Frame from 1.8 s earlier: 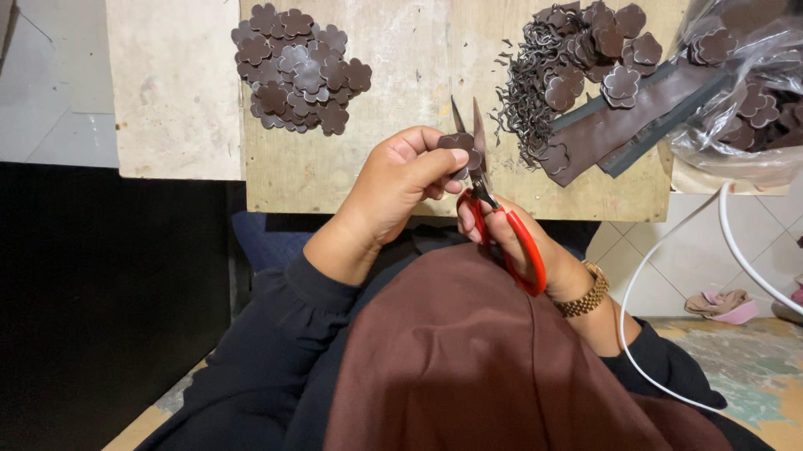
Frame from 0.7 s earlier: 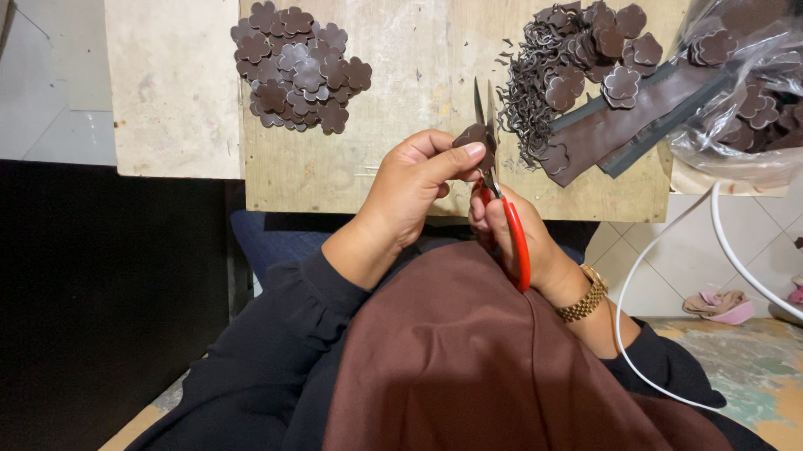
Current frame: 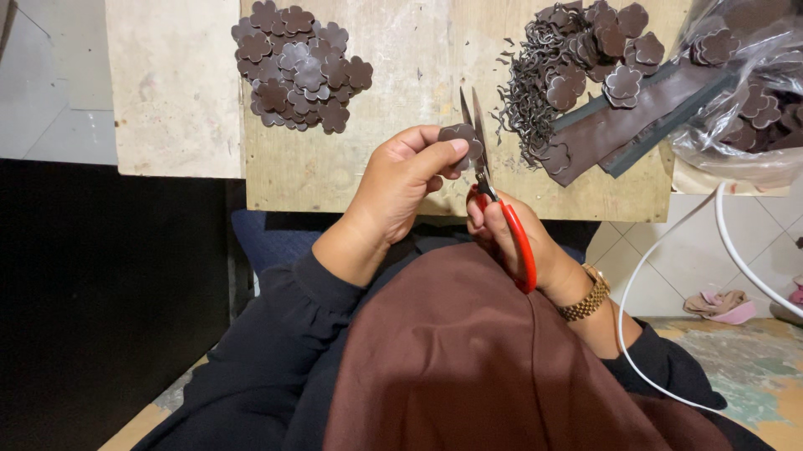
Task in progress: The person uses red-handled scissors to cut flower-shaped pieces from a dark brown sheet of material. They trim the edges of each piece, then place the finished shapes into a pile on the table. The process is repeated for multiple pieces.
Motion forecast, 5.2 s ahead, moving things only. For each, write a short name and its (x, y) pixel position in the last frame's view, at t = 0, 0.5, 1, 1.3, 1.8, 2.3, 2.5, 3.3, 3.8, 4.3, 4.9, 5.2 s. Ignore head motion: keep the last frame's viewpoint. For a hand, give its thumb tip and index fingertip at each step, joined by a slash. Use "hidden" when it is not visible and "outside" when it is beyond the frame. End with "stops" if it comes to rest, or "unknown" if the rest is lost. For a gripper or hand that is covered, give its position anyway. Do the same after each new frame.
brown flower-shaped piece: (460, 145) (452, 146) (436, 139) (443, 141) (449, 137) stops
left hand: (460, 144)/(463, 143) (450, 148)/(452, 146) (442, 142)/(445, 137) (449, 145)/(447, 139) (455, 141)/(449, 139) (458, 140)/(450, 137) (458, 137)/(451, 136) (445, 139)/(450, 131) (448, 137)/(435, 118) stops
right hand: (491, 207)/(478, 225) (495, 211)/(465, 224) (488, 210)/(461, 220) (488, 210)/(458, 220) (486, 204)/(466, 221) (489, 203)/(466, 222) (491, 208)/(465, 221) (474, 210)/(462, 218) (485, 210)/(457, 217) (483, 204)/(466, 224) (489, 205)/(469, 222) (486, 203)/(473, 227)

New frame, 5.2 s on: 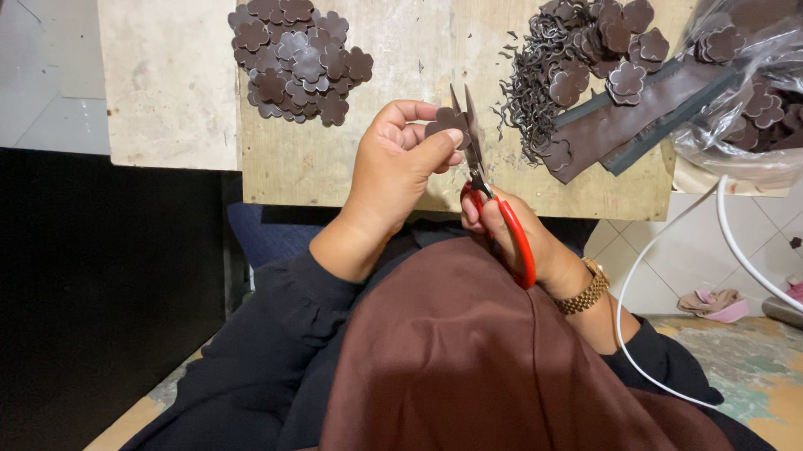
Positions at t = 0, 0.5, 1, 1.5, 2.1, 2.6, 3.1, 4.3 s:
brown flower-shaped piece: (448, 128) (444, 132) (446, 135) (446, 135) (454, 133) (455, 137) (452, 144) (460, 148)
left hand: (452, 133)/(439, 111) (445, 141)/(429, 110) (448, 143)/(430, 112) (444, 141)/(427, 111) (446, 139)/(428, 109) (455, 144)/(445, 137) (452, 148)/(446, 142) (460, 152)/(456, 151)
right hand: (486, 200)/(472, 223) (489, 219)/(459, 221) (491, 217)/(466, 225) (488, 215)/(471, 231) (488, 211)/(467, 226) (491, 215)/(459, 220) (488, 212)/(461, 224) (496, 212)/(457, 219)

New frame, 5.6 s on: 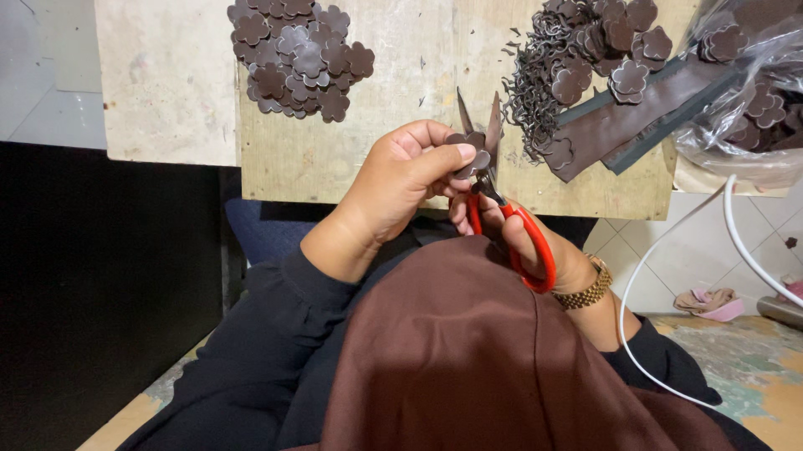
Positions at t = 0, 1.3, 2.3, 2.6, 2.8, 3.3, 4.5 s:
red-handled scissors: (491, 193) (494, 185) (484, 183) (480, 183) (478, 186) stops
brown flower-shaped piece: (468, 154) (474, 144) (456, 141) (447, 139) (443, 137) (443, 144) (436, 131)
left hand: (464, 148)/(464, 153) (470, 143)/(464, 151) (452, 132)/(454, 136) (444, 131)/(444, 133) (442, 129)/(442, 130) (444, 135)/(441, 138) (446, 139)/(437, 128)
right hand: (514, 219)/(454, 213) (501, 200)/(472, 214) (485, 202)/(473, 223) (482, 203)/(477, 227) (480, 202)/(475, 225) (485, 203)/(471, 226) (486, 210)/(458, 220)

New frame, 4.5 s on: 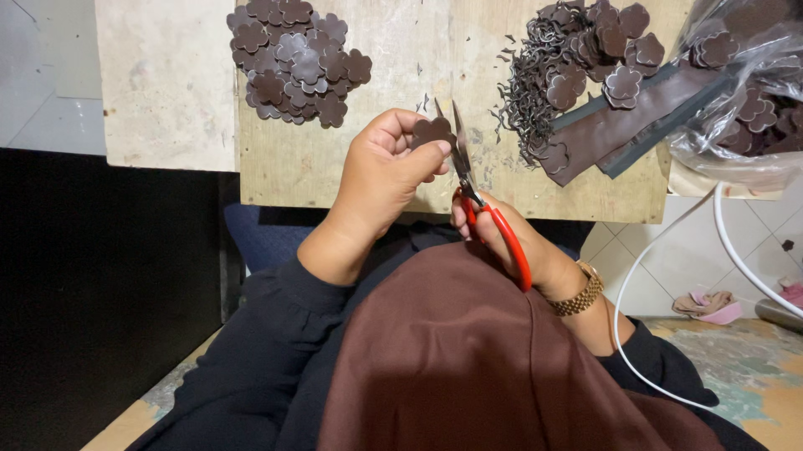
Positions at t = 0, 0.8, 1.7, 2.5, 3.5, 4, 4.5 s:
red-handled scissors: (470, 193) (475, 190) (475, 187) (490, 179) (560, 151) (562, 163) (564, 158)
brown flower-shaped piece: (433, 137) (440, 136) (444, 134) (439, 130) (441, 144) (354, 106) hidden
left hand: (443, 145)/(434, 133) (450, 144)/(443, 137) (453, 140)/(444, 137) (433, 137)/(444, 131) (405, 130)/(440, 141) (358, 112)/(356, 105) (453, 188)/(415, 112)
right hand: (483, 214)/(456, 224) (488, 210)/(453, 216) (484, 208)/(455, 219) (495, 192)/(468, 211) (559, 155)/(532, 174) (542, 163)/(528, 175) (539, 160)/(527, 174)

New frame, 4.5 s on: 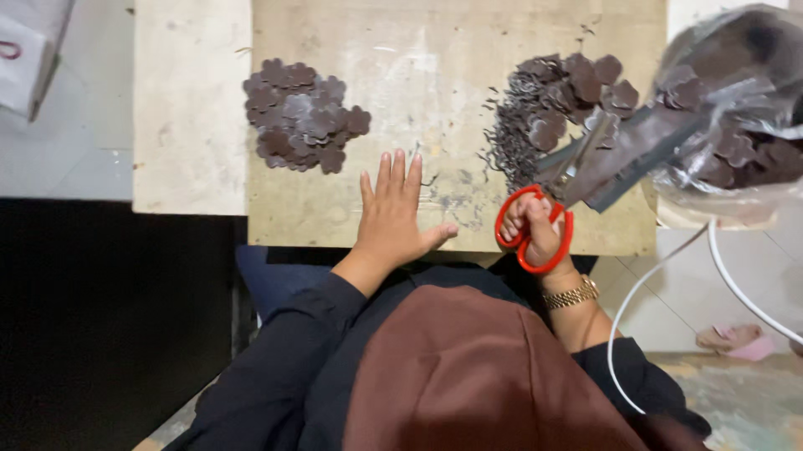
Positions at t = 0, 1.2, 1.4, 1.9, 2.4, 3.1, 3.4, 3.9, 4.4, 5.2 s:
red-handled scissors: (556, 194) (594, 199) (594, 200) (595, 204) (607, 216) (617, 227) stops
brown strip with traced flowers: (611, 154) (611, 154) (611, 154) (611, 154) (608, 156) (625, 146) (623, 142) (553, 147) (583, 150) (619, 165)
left hand: (452, 225)/(413, 155) (530, 130)/(528, 117) (519, 131)/(519, 115) (548, 178)/(545, 161) (564, 194)/(554, 168) (580, 180)/(568, 177) (561, 158)/(567, 152) (527, 127)/(539, 126) (567, 144)/(578, 125) (521, 175)/(503, 112)
right hand: (531, 196)/(522, 210) (566, 181)/(553, 200) (567, 184)/(555, 203) (572, 192)/(560, 208) (584, 197)/(567, 214) (595, 207)/(579, 221) stops

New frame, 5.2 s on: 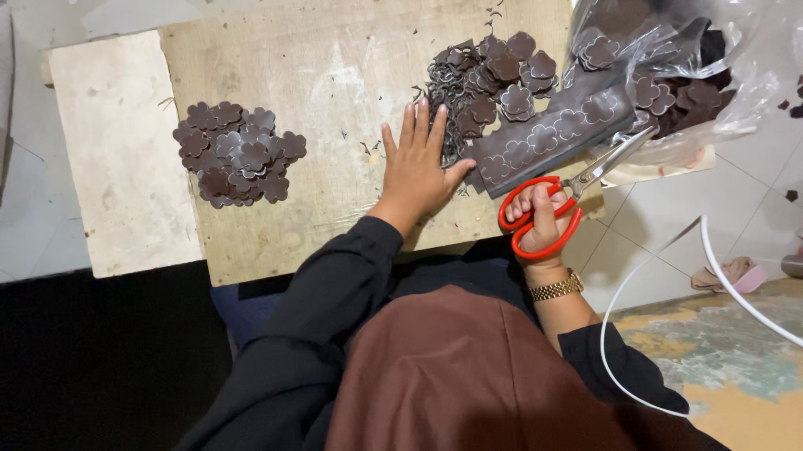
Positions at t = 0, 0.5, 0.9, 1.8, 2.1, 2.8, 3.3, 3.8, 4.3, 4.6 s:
red-handled scissors: (568, 189) (582, 180) (594, 174) (587, 179) (588, 180) (575, 183) (576, 181) (576, 181) (578, 181) (585, 179)
brown strip with traced flowers: (550, 137) (550, 137) (550, 137) (550, 127) (536, 144) (542, 138) (538, 139) (531, 144) stops
brown piece with traced flower outline: (479, 113) (479, 113) (479, 113) (479, 113) (479, 113) (479, 113) (479, 113) (479, 113) (472, 108) (466, 129)
left hand: (471, 163)/(440, 106) (488, 165)/(463, 99) (501, 173)/(491, 125) (488, 170)/(487, 134) (482, 175)/(492, 163) (482, 176)/(490, 156) (485, 164)/(490, 130) (482, 119)/(467, 88) (465, 112)/(460, 104) (463, 114)/(466, 107)
right hand: (542, 180)/(534, 195) (551, 166)/(545, 181) (565, 156)/(557, 171) (555, 162)/(549, 175) (552, 165)/(546, 177) (545, 172)/(542, 181) (545, 166)/(543, 174) (542, 167)/(539, 176) (544, 165)/(541, 174) (553, 160)/(550, 170)

